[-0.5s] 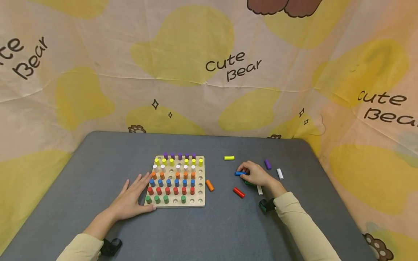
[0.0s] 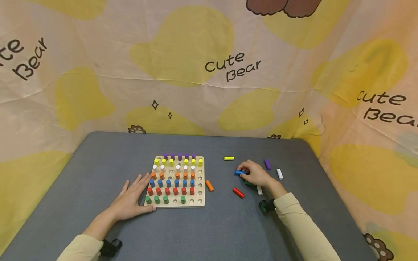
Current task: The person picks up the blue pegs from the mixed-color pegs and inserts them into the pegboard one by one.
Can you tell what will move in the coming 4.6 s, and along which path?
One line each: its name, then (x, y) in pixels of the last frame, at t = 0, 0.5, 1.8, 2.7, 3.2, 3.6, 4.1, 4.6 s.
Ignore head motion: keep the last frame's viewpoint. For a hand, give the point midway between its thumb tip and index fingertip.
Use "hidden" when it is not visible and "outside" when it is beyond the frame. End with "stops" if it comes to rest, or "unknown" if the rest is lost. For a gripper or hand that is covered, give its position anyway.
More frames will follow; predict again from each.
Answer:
blue peg: (240, 173) (236, 171) (215, 171) (202, 177) (200, 180) stops
right hand: (237, 174) (232, 173) (210, 173) (198, 180) (196, 182) stops

